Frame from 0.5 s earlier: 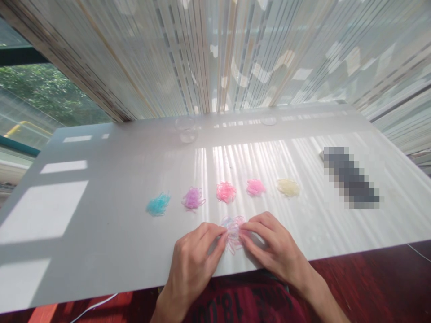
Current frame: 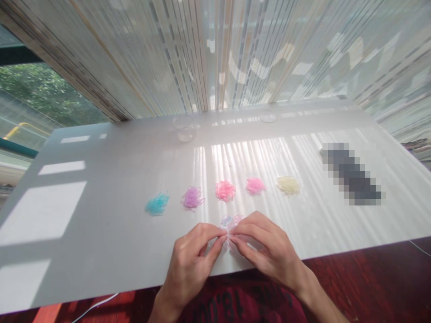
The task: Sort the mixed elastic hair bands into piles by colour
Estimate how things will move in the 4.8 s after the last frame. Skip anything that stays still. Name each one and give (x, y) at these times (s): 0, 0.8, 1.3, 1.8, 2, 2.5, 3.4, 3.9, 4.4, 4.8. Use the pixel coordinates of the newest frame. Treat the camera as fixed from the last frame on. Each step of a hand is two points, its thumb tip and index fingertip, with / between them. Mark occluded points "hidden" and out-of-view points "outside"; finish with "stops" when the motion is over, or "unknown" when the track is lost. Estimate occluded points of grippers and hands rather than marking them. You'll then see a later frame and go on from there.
purple hair band: hidden hidden hidden hidden (231, 217) (221, 196) (243, 189) (186, 203) hidden hidden
left hand: (222, 239)/(228, 237) (221, 237)/(226, 236) (222, 235)/(228, 233) (225, 227)/(228, 224) (224, 221)/(228, 219) (216, 198)/(218, 196) (234, 193)/(237, 190) (180, 208)/(182, 206) (199, 224)/(202, 217) (214, 240)/(218, 240)
right hand: (235, 240)/(230, 235) (233, 241)/(229, 235) (238, 233)/(233, 232) (246, 222)/(239, 220) (248, 217)/(241, 214) (248, 215)/(242, 213) (273, 200)/(267, 199) (262, 202)/(259, 201) (256, 208)/(251, 209) (249, 220)/(243, 219)

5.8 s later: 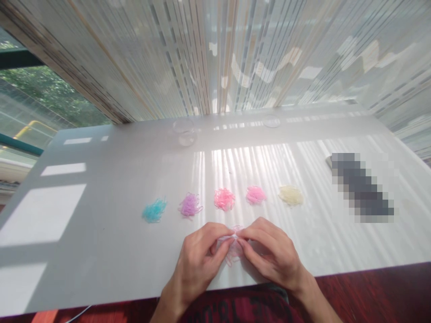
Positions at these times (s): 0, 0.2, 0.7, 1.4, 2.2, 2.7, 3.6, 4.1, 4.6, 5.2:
teal hair band: hidden hidden hidden hidden hidden hidden (145, 206) (151, 200) (153, 197) (157, 198)
left hand: (227, 240)/(232, 236) (227, 239)/(231, 237) (226, 239)/(234, 236) (225, 240)/(231, 238) (222, 239)/(229, 241) (225, 239)/(227, 238) (138, 205)/(143, 205) (132, 209)/(150, 199) (136, 205)/(154, 195) (139, 204)/(156, 197)

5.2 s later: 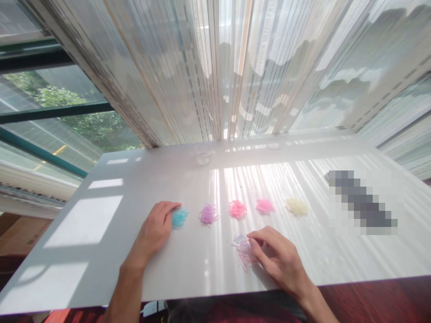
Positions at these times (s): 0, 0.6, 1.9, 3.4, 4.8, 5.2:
light pink hair band: hidden hidden (242, 255) (247, 245) (263, 201) (263, 206)
left hand: (168, 212)/(179, 207) (185, 231)/(190, 221) (237, 256)/(238, 263) (239, 249)/(241, 249) (257, 202)/(260, 201) (257, 206)/(258, 206)
right hand: (253, 241)/(249, 242) (259, 238)/(255, 241) (248, 257)/(245, 258) (253, 244)/(252, 245) (291, 224)/(286, 226) (291, 223)/(285, 225)

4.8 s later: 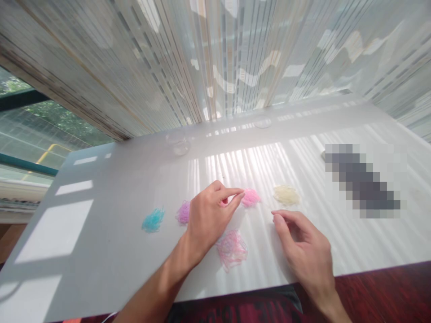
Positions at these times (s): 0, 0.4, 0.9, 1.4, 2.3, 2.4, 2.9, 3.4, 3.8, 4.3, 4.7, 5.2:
pale yellow hair band: hidden hidden hidden hidden hidden hidden hidden hidden hidden (254, 224) (303, 192) (295, 190)
left hand: (238, 196)/(242, 193) (241, 198)/(242, 198) (214, 232)/(221, 225) (216, 252)/(222, 250) (214, 250)/(218, 248) (214, 250)/(218, 248) (213, 248)/(216, 246) (217, 249)/(217, 239) (216, 247)/(218, 242) (210, 245)/(214, 246) stops
right hand: (276, 218)/(271, 221) (276, 218)/(269, 220) (269, 221)/(264, 223) (235, 254)/(227, 248) (228, 246)/(222, 247) (228, 245)/(223, 246) (230, 244)/(226, 245) (231, 244)/(227, 246) (231, 243)/(227, 244) (259, 225)/(257, 228) (307, 194)/(306, 194) (301, 191)/(297, 191)

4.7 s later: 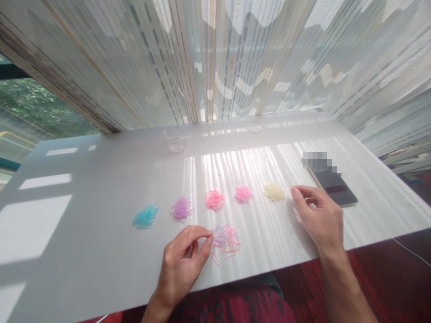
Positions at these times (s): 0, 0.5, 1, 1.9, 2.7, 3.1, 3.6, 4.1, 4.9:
pale yellow hair band: hidden hidden hidden hidden hidden (236, 227) (285, 194) (282, 184) hidden
left hand: (210, 238)/(214, 238) (209, 236)/(212, 237) (209, 238)/(212, 238) (209, 243)/(213, 241) (211, 244)/(216, 243) (212, 244)/(216, 241) (211, 240)/(216, 237) (210, 237)/(215, 234) (200, 246)/(207, 240)
right hand: (293, 190)/(291, 191) (287, 188)/(284, 188) (242, 231)/(237, 225) (225, 238)/(220, 241) (225, 238)/(221, 239) (243, 229)/(240, 230) (288, 196)/(287, 196) (286, 182)/(285, 184) (258, 224)/(252, 224)

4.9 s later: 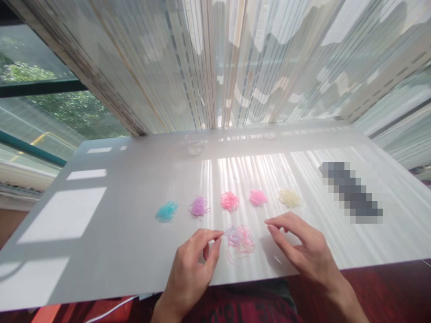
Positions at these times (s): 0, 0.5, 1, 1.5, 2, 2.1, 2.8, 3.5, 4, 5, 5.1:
coral pink hair band: hidden hidden hidden hidden (231, 259) (232, 258) (235, 251) (239, 245) (235, 214) (227, 203) hidden
left hand: (217, 242)/(224, 237) (223, 255)/(228, 254) (224, 253)/(227, 257) (223, 260)/(227, 265) (221, 258)/(226, 259) (225, 259)/(228, 255) (227, 256)/(231, 254) (232, 249)/(234, 242) (227, 218)/(227, 211) (223, 207)/(223, 200) (222, 214)/(221, 208)
right hand: (274, 227)/(268, 226) (251, 268)/(247, 275) (246, 263)/(240, 262) (240, 264)/(236, 260) (242, 262)/(236, 263) (244, 261)/(237, 262) (247, 256)/(241, 256) (249, 249)/(244, 248) (250, 226)/(246, 222) (254, 222)/(250, 222) (254, 223)/(250, 222)

